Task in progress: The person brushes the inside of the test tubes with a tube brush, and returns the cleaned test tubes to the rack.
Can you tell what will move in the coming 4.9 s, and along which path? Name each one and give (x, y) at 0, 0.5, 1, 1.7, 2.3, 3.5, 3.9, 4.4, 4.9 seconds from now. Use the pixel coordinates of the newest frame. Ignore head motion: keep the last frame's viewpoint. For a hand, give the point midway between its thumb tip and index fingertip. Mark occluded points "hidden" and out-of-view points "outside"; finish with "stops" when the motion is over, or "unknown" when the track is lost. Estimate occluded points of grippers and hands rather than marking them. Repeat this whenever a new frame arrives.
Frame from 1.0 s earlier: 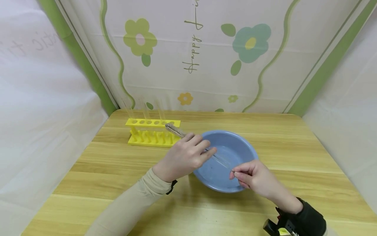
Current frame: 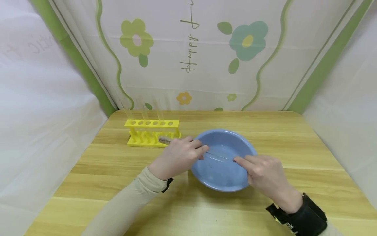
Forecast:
clear glass test tube: (193, 149) (192, 149) (190, 148) (186, 148) (185, 148) stops
wire-handled tube brush: (199, 151) (199, 150) (203, 151) (211, 153) (217, 154) (224, 157) (227, 158) (230, 159) (230, 161)
left hand: (204, 154) (203, 153) (201, 153) (198, 152) (197, 153) (194, 153) stops
right hand: (243, 162) (246, 159) (250, 158) (260, 159) (267, 158) (279, 162) (282, 162) (285, 164) (283, 172)

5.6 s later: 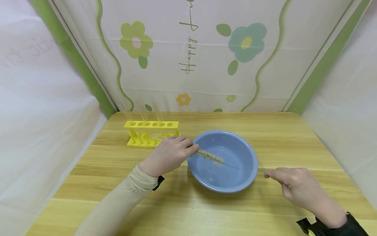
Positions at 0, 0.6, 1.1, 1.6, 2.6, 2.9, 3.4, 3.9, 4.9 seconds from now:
clear glass test tube: (183, 147) (195, 155) (199, 154) (196, 148) (189, 148) (189, 148) (184, 146) (179, 144) (177, 141)
wire-handled tube brush: (228, 164) (215, 163) (205, 156) (202, 151) (195, 150) (197, 149) (203, 150) (210, 151) (223, 154)
left hand: (194, 151) (207, 157) (210, 154) (209, 148) (201, 154) (201, 154) (196, 153) (190, 152) (182, 149)
right hand: (276, 178) (258, 176) (242, 180) (236, 181) (240, 158) (242, 157) (248, 157) (256, 156) (270, 158)

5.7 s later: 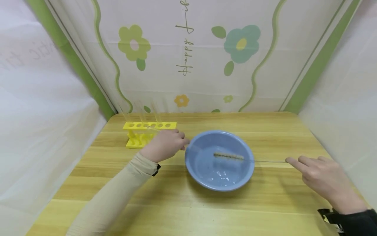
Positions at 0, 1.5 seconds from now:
clear glass test tube: (174, 138) (163, 105)
wire-handled tube brush: (249, 160) (241, 159)
left hand: (184, 148) (166, 98)
right hand: (302, 164) (291, 163)

